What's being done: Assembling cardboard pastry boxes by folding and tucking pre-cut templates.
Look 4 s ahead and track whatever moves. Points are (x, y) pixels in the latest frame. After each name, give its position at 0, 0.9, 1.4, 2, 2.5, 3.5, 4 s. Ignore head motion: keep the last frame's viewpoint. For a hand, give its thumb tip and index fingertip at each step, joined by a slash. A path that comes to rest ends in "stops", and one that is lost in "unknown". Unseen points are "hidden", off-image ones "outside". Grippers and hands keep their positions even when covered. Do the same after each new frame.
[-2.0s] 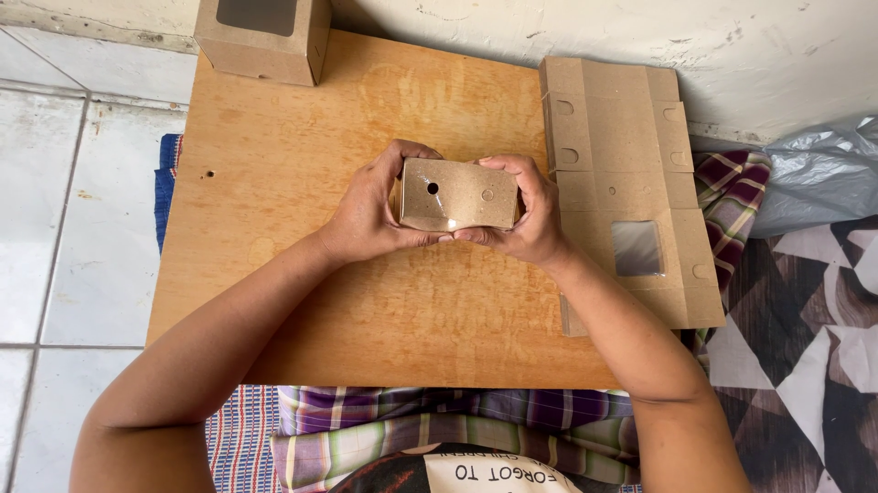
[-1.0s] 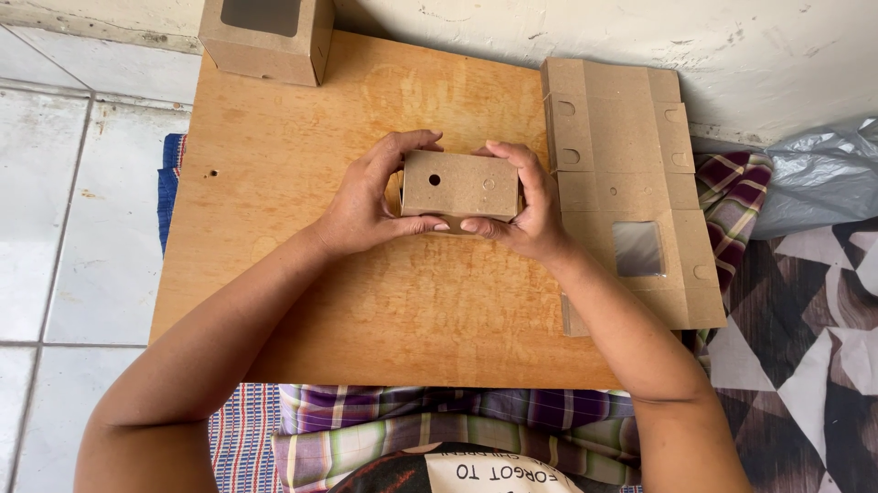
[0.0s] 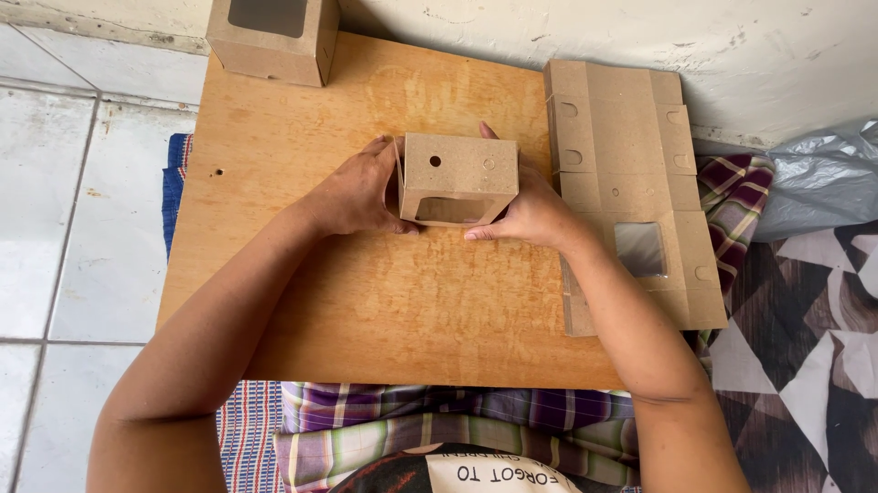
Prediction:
assembled brown cardboard box with window: (460, 178) (457, 167) (461, 134) (461, 119) (422, 42) outside outside
left hand: (410, 241)/(413, 152) (412, 236)/(411, 122) (418, 171)/(403, 83) (423, 181)/(400, 99) (391, 115)/(350, 30) outside outside
right hand: (469, 240)/(484, 125) (468, 235)/(471, 140) (477, 199)/(516, 105) (486, 187)/(512, 141) (451, 127)/(459, 78) (296, 13)/outside (293, 13)/outside

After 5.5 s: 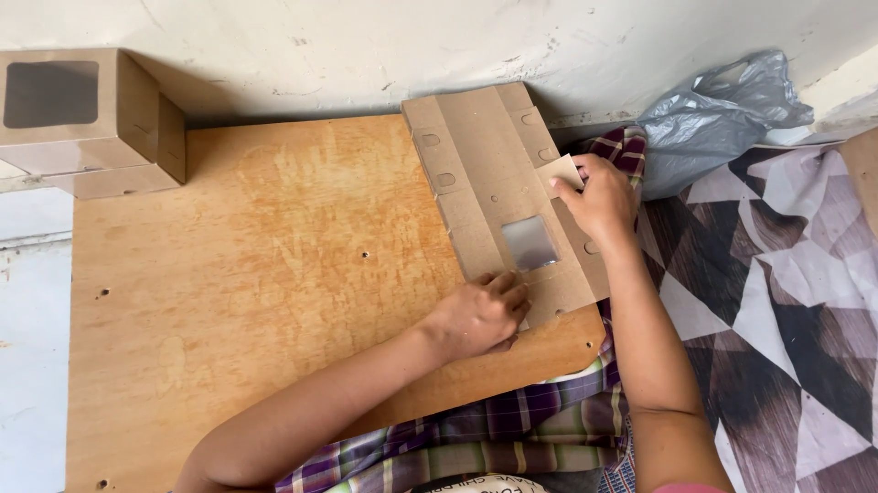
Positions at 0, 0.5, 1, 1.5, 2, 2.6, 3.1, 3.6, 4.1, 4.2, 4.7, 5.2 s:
flat pre-cut cardboard box template with window: (508, 196) (512, 197) (510, 191) (467, 201) (327, 231) (315, 231) (316, 230) (320, 233) (320, 230) (320, 232) (329, 221) (326, 224)
left hand: (510, 334)/(521, 301) (503, 318)/(511, 283) (490, 288)/(489, 247) (410, 226)/(437, 197) (289, 246)/(342, 244) (286, 246)/(292, 240) (291, 258)/(257, 197) (342, 293)/(350, 265) (340, 294)/(348, 268) (340, 296)/(347, 276) (357, 371)/(357, 329) (352, 366)/(356, 334)
right hand: (557, 185)/(576, 168) (565, 154)/(565, 156) (569, 143)/(571, 140) (502, 218)/(465, 175) (347, 297)/(329, 229) (365, 374)/(324, 274) (379, 364)/(344, 280) (371, 364)/(345, 313) (371, 353)/(366, 327) (371, 353)/(368, 330) (382, 323)/(397, 317) (393, 344)/(392, 325)

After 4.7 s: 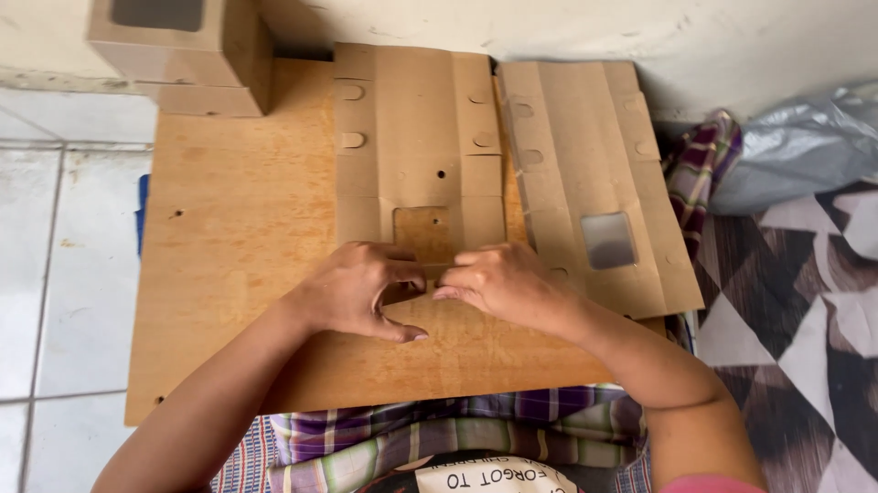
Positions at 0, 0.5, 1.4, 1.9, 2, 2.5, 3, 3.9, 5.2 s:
flat pre-cut cardboard box template with window: (420, 174) (416, 176) (420, 192) stops
left hand: (415, 334)/(418, 291) (410, 329)/(416, 296) (411, 332)/(420, 311) (409, 327)/(420, 310) (407, 323)/(416, 310) (401, 330)/(417, 313) (398, 319)/(414, 306) (400, 292)/(408, 292) (400, 270)/(414, 252)
right hand: (443, 290)/(457, 287) (449, 314)/(449, 294) (463, 337)/(460, 304) (464, 335)/(462, 307) (462, 327)/(461, 308) (472, 336)/(462, 310) (482, 326)/(462, 303) (466, 267)/(462, 278) (469, 271)/(472, 264)

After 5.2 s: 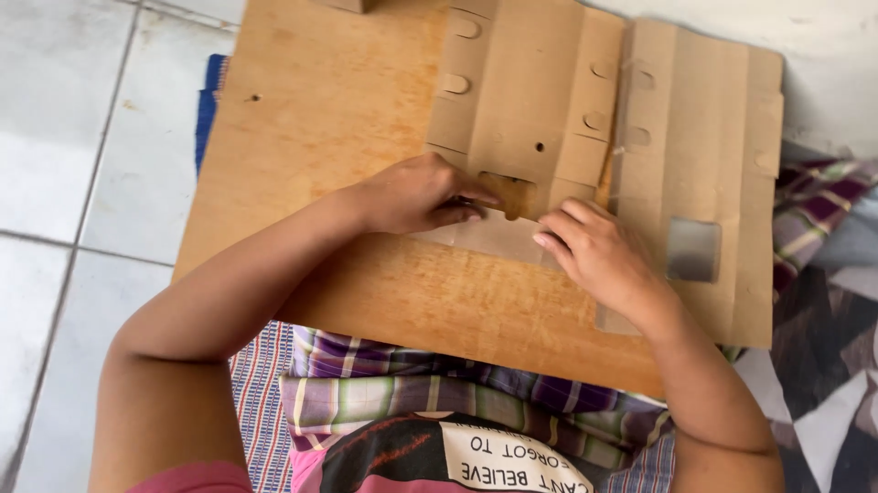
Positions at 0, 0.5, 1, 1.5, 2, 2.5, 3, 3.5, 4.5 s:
flat pre-cut cardboard box template with window: (516, 141) (512, 143) (513, 144) (512, 143) (513, 144) (514, 145) (514, 144) (513, 144) (500, 176)
left hand: (472, 221)/(490, 204) (461, 219)/(478, 218) (454, 221)/(478, 222) (455, 240)/(479, 245) (475, 257)/(481, 241) (476, 258)/(477, 237) (473, 254)/(478, 233) (463, 246)/(478, 234) (492, 243)/(489, 227)
right hand: (541, 239)/(545, 233) (534, 235)/(546, 230) (534, 235)/(548, 231) (533, 251)/(502, 245) (520, 269)/(494, 254) (519, 273)/(492, 255) (533, 274)/(516, 267) (546, 274)/(551, 262) (539, 297)/(549, 267)

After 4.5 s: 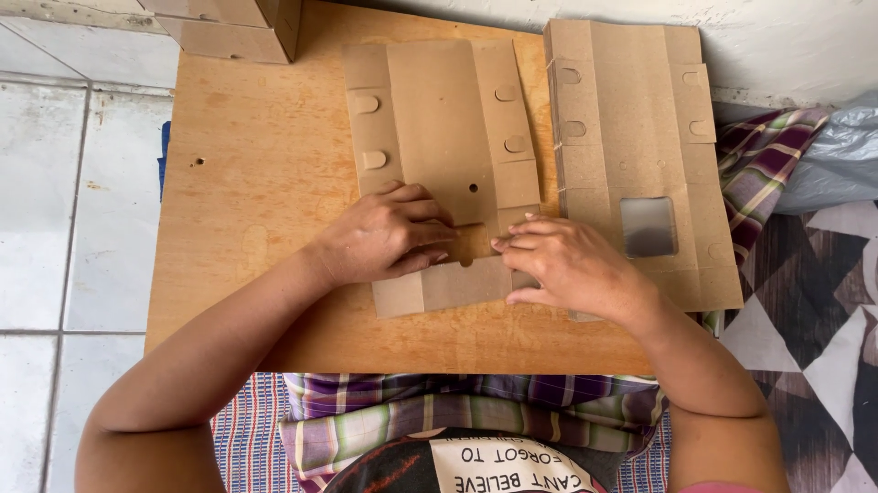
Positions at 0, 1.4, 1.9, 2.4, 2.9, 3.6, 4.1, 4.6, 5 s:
flat pre-cut cardboard box template with window: (449, 189) (453, 200) (452, 200) (454, 201) (458, 165) (467, 148) (463, 139) stops
left hand: (449, 254)/(445, 240) (435, 244)/(450, 230) (435, 243)/(450, 231) (431, 233)/(446, 232) (386, 181)/(410, 177) (400, 172)/(393, 189) (388, 181)/(366, 72) (416, 168)/(407, 93) (413, 180)/(440, 131)
right hand: (508, 299)/(514, 268) (536, 320)/(539, 306) (537, 307)/(528, 291) (540, 275)/(538, 276) (558, 173)/(548, 162) (530, 194)/(584, 107) (521, 186)/(562, 111) (519, 192)/(544, 117) (514, 192)/(535, 122)

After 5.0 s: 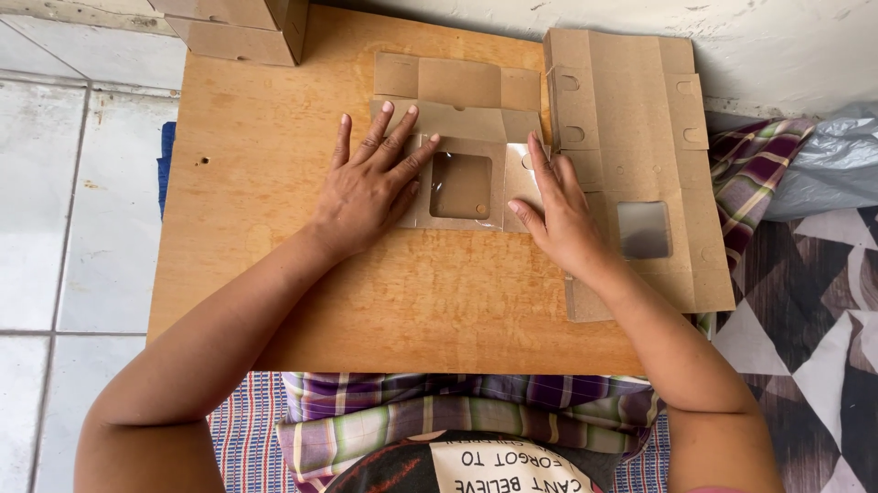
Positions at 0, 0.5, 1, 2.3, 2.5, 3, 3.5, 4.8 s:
flat pre-cut cardboard box template with window: (458, 151) (461, 152) (459, 152) (459, 152) (458, 153) (461, 154) (453, 161) (441, 239)
left hand: (414, 185)/(441, 138) (428, 206)/(434, 146) (426, 207)/(447, 164) (438, 221)/(446, 166) (435, 222)/(442, 167) (430, 241)/(413, 116) (430, 268)/(437, 126) (429, 221)/(436, 181)
right hand: (512, 198)/(533, 131) (512, 201)/(526, 145) (509, 213)/(477, 204) (509, 230)/(484, 230) (519, 227)/(501, 231) (503, 224)/(498, 200) (524, 187)/(563, 113) (522, 279)/(491, 251)

